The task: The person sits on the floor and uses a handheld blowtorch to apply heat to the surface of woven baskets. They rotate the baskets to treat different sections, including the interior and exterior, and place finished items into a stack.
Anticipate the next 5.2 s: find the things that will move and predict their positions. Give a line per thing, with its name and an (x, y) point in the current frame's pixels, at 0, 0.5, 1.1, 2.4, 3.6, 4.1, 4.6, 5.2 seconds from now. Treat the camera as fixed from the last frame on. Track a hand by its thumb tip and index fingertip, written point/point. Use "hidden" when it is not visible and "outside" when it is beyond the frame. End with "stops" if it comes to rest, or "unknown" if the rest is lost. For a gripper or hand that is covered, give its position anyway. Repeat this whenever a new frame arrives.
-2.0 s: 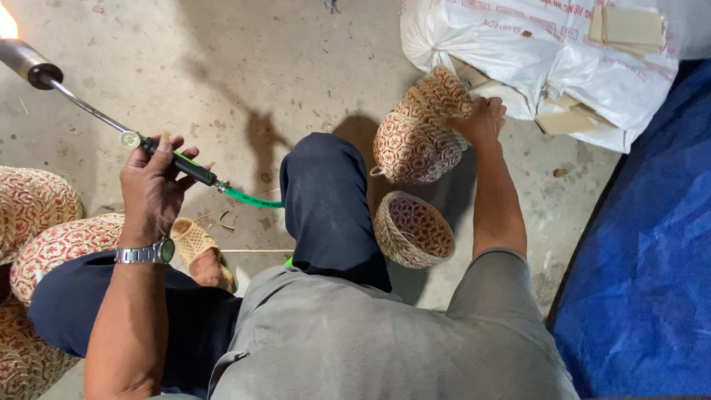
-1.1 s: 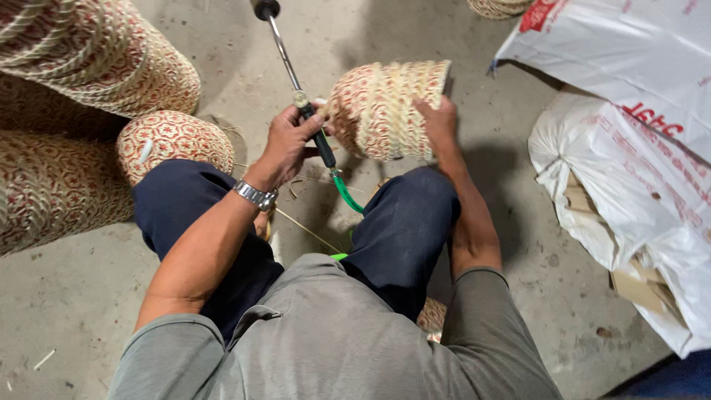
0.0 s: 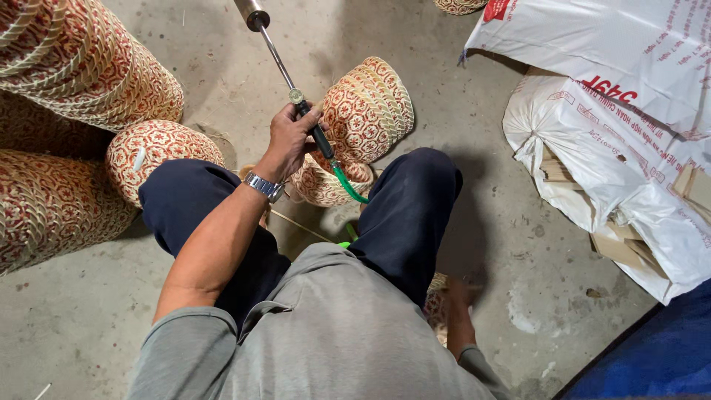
blowtorch with green hose: (295, 94) (293, 94) (317, 100) (359, 88) (366, 75) (374, 65) (427, 58) (350, 101)
red-patterned woven dome basket with loop: (331, 191) (331, 191) (331, 191) (326, 180) (298, 104) (299, 103) (201, 92) (143, 54)
red-patterned woven dome basket with loop: (336, 173) (336, 173) (336, 173) (331, 165) (322, 91) (329, 91) (354, 104) (301, 185)
short stack of woven bowls: (440, 304) (463, 134) (408, 114) stops
left hand: (318, 107)/(315, 108) (318, 106)/(317, 104) (338, 117)/(338, 114) (322, 137)/(319, 136) (251, 107)/(266, 112) (251, 96)/(263, 99) (183, 123)/(190, 116) (64, 19)/(81, 14)
right hand: (460, 264)/(474, 270) (467, 141)/(480, 129) (378, 134)/(375, 93) (352, 128)/(356, 120) (347, 115)/(356, 102) (349, 110)/(359, 97) (387, 94)/(399, 83) (358, 130)/(359, 130)

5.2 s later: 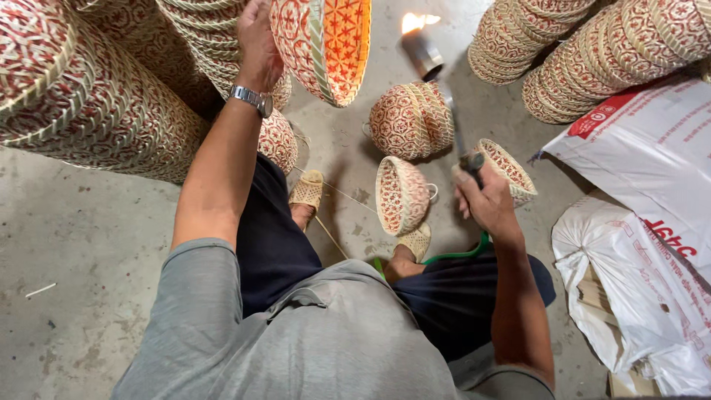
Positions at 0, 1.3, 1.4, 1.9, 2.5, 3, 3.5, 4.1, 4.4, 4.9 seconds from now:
blowtorch with green hose: (461, 147) (459, 127) (463, 126) (472, 124) (481, 124) (469, 136) (460, 148) (465, 127) (438, 123) (467, 95)
red-patterned woven dome basket with loop: (320, 44) (316, 49) (317, 50) (324, 63) (321, 65) (327, 53) (313, 37) (326, 43) (338, 46) (376, 77)
left hand: outside (270, 1)/outside (271, 1)/outside (284, 8)/(294, 19) (284, 15)/(290, 30) (277, 15)/(281, 32) (271, 26)/(278, 35) (286, 24)/(293, 31) (297, 26)/(304, 34) (335, 63)/(360, 66)
right hand: (458, 172)/(455, 172) (455, 139)/(466, 161) (460, 139)/(469, 159) (468, 135)/(476, 154) (479, 139)/(483, 159) (469, 153)/(482, 173) (461, 163)/(474, 183) (462, 140)/(474, 160) (436, 138)/(452, 153) (437, 109)/(449, 121)

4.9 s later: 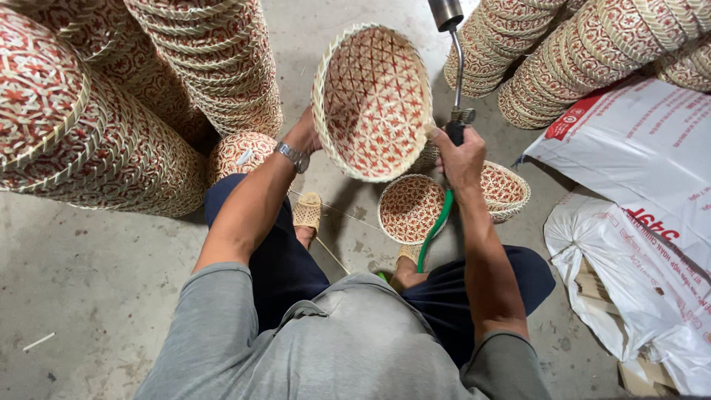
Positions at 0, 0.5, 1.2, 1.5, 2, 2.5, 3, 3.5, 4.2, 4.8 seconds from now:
blowtorch with green hose: (458, 113) (472, 112) (416, 147) (418, 147) (408, 153) (423, 145) (431, 140) (428, 146) (488, 158) (479, 151)
red-patterned woven dome basket with loop: (372, 102) (399, 136) (386, 86) (379, 74) (374, 63) (351, 54) (350, 54) (370, 86) (341, 100) (337, 85)
left hand: (332, 91)/(355, 93) (354, 109)/(360, 105) (349, 110)/(345, 98) (344, 108)/(334, 88) (340, 103)/(320, 71) (325, 97)/(301, 67) (324, 95)/(302, 72) (330, 91)/(324, 65) (354, 116)/(343, 114) (283, 60)/(293, 73)
right hand: (432, 128)/(443, 138) (453, 131)/(464, 135) (411, 163)/(422, 165) (416, 164)/(427, 169) (405, 169)/(415, 168) (417, 160)/(430, 163) (423, 158)/(432, 164) (427, 163)/(436, 164) (479, 172)/(482, 186) (478, 166)/(483, 183)

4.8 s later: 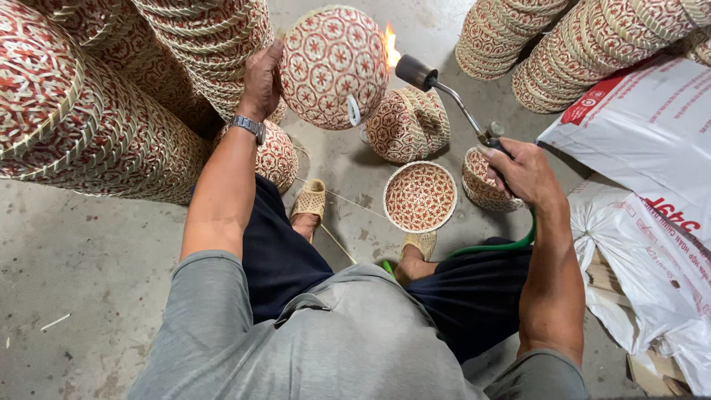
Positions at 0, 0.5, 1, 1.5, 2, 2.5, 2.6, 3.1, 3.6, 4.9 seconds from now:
blowtorch with green hose: (484, 133) (470, 143) (472, 147) (461, 144) (473, 133) (452, 125) (450, 123) (439, 149) (482, 141) (487, 125)
red-patterned woven dome basket with loop: (334, 67) (331, 52) (319, 46) (325, 43) (334, 44) (351, 57) (349, 56) (325, 49) (326, 46) (338, 70)
left hand: (276, 43)/(288, 56) (266, 41)/(293, 34) (253, 39)/(275, 33) (277, 36)/(286, 61) (287, 40)/(293, 63) (318, 57)/(332, 62) (316, 59)/(331, 60) (280, 50)/(292, 39) (265, 40)/(280, 23) (297, 50)/(307, 45)
right hand: (484, 149)/(489, 167) (472, 159)/(478, 177) (473, 162)/(471, 178) (460, 160)/(469, 177) (472, 148)/(475, 166) (453, 140)/(460, 146) (449, 142)/(457, 141) (438, 166)/(453, 168) (484, 154)/(485, 168) (487, 138)/(494, 152)

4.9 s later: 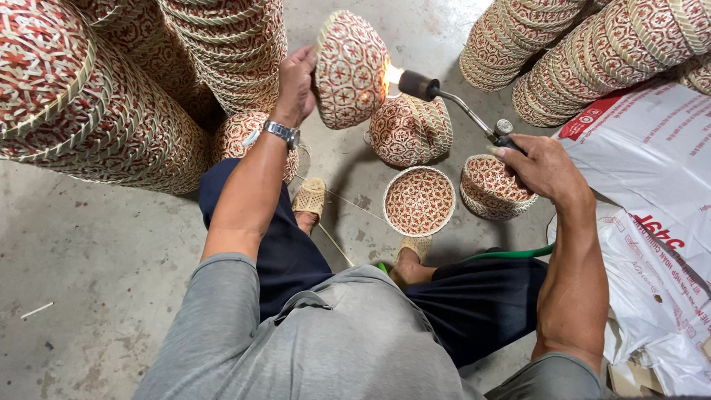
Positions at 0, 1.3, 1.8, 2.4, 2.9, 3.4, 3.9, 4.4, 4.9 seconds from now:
blowtorch with green hose: (495, 134) (495, 135) (501, 142) (488, 145) (486, 137) (496, 127) (515, 120) (531, 117) (535, 123)
red-patterned woven dome basket with loop: (351, 70) (340, 61) (301, 85) (247, 143) (251, 146) (253, 147) (242, 139) stops
left hand: (312, 47)/(322, 43) (293, 34)/(305, 28) (217, 83)/(219, 66) (198, 171)/(198, 161) (249, 158)/(198, 156) (258, 161)/(204, 147) (426, 216)/(432, 200) (403, 197)/(381, 180) (385, 205)/(379, 209)
right hand: (495, 148)/(500, 162) (496, 151)/(499, 166) (495, 153)/(498, 171) (485, 157)/(486, 172) (482, 151)/(484, 167) (491, 139)/(495, 160) (509, 132)/(505, 146) (521, 132)/(516, 145) (525, 135)/(518, 145)

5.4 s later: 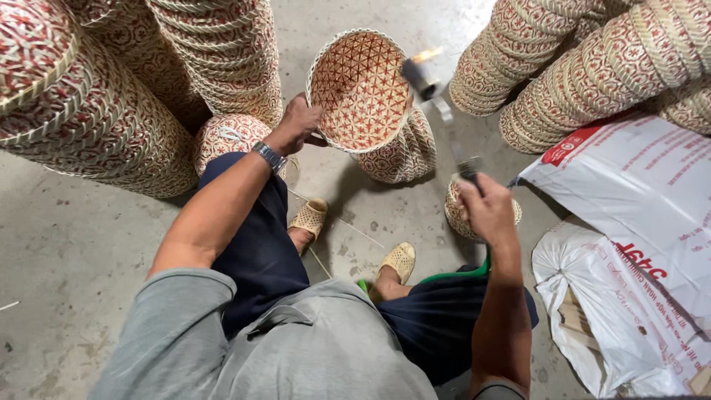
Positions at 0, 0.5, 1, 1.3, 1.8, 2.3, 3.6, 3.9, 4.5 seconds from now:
blowtorch with green hose: (465, 164) (430, 139) (432, 134) (439, 154) (427, 155) (411, 147) (457, 148) (409, 170) (405, 161)
red-patterned woven dome basket with loop: (360, 90) (354, 91) (353, 82) (337, 67) (345, 64) (333, 55) (382, 157) (369, 109) (366, 106)
left hand: (320, 105)/(323, 98) (320, 109)/(317, 100) (316, 106)/(315, 91) (304, 100)/(304, 84) (313, 99)/(309, 80) (312, 105)/(298, 77) (334, 132)/(347, 116) (330, 117)/(322, 94) (330, 120)/(324, 103)
right hand: (461, 182)/(455, 184) (423, 152)/(427, 162) (423, 144)/(434, 156) (431, 165)/(439, 179) (421, 166)/(427, 177) (403, 158)/(410, 167) (437, 160)/(443, 169) (413, 184)/(414, 180) (398, 175)/(406, 180)

